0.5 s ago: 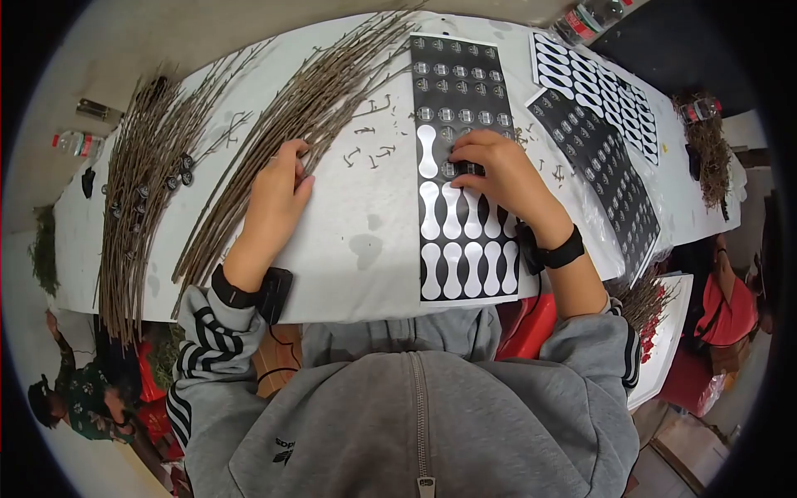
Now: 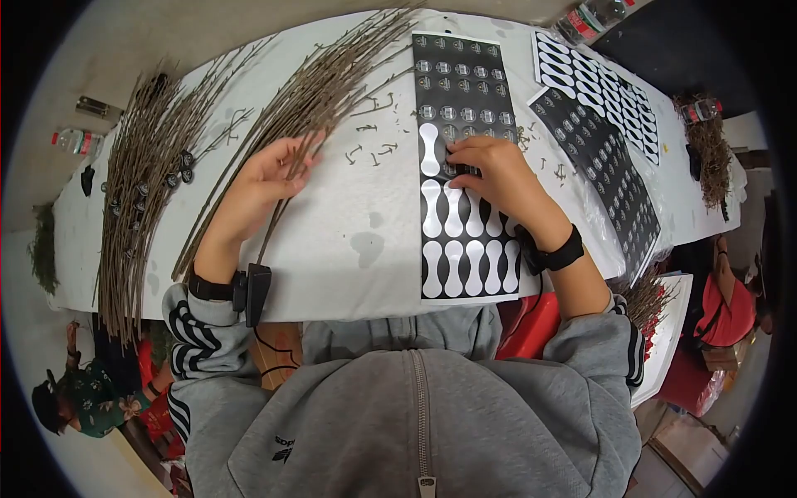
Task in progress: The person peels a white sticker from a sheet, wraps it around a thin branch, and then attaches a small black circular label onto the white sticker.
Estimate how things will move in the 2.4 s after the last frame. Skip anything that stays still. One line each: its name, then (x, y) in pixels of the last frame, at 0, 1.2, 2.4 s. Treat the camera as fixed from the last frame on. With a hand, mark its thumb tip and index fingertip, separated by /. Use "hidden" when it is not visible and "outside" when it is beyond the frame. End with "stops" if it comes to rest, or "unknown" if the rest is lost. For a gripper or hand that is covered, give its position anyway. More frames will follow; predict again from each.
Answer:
thin brown branch: (300, 156) (336, 154) (336, 154)
black and white sticker sheet: (467, 162) (483, 164) (464, 166)
left hand: (301, 181)/(315, 140) (459, 183)/(437, 125) (444, 179)/(433, 117)
right hand: (458, 185)/(454, 158) (473, 177)/(467, 148) (472, 153)/(472, 152)

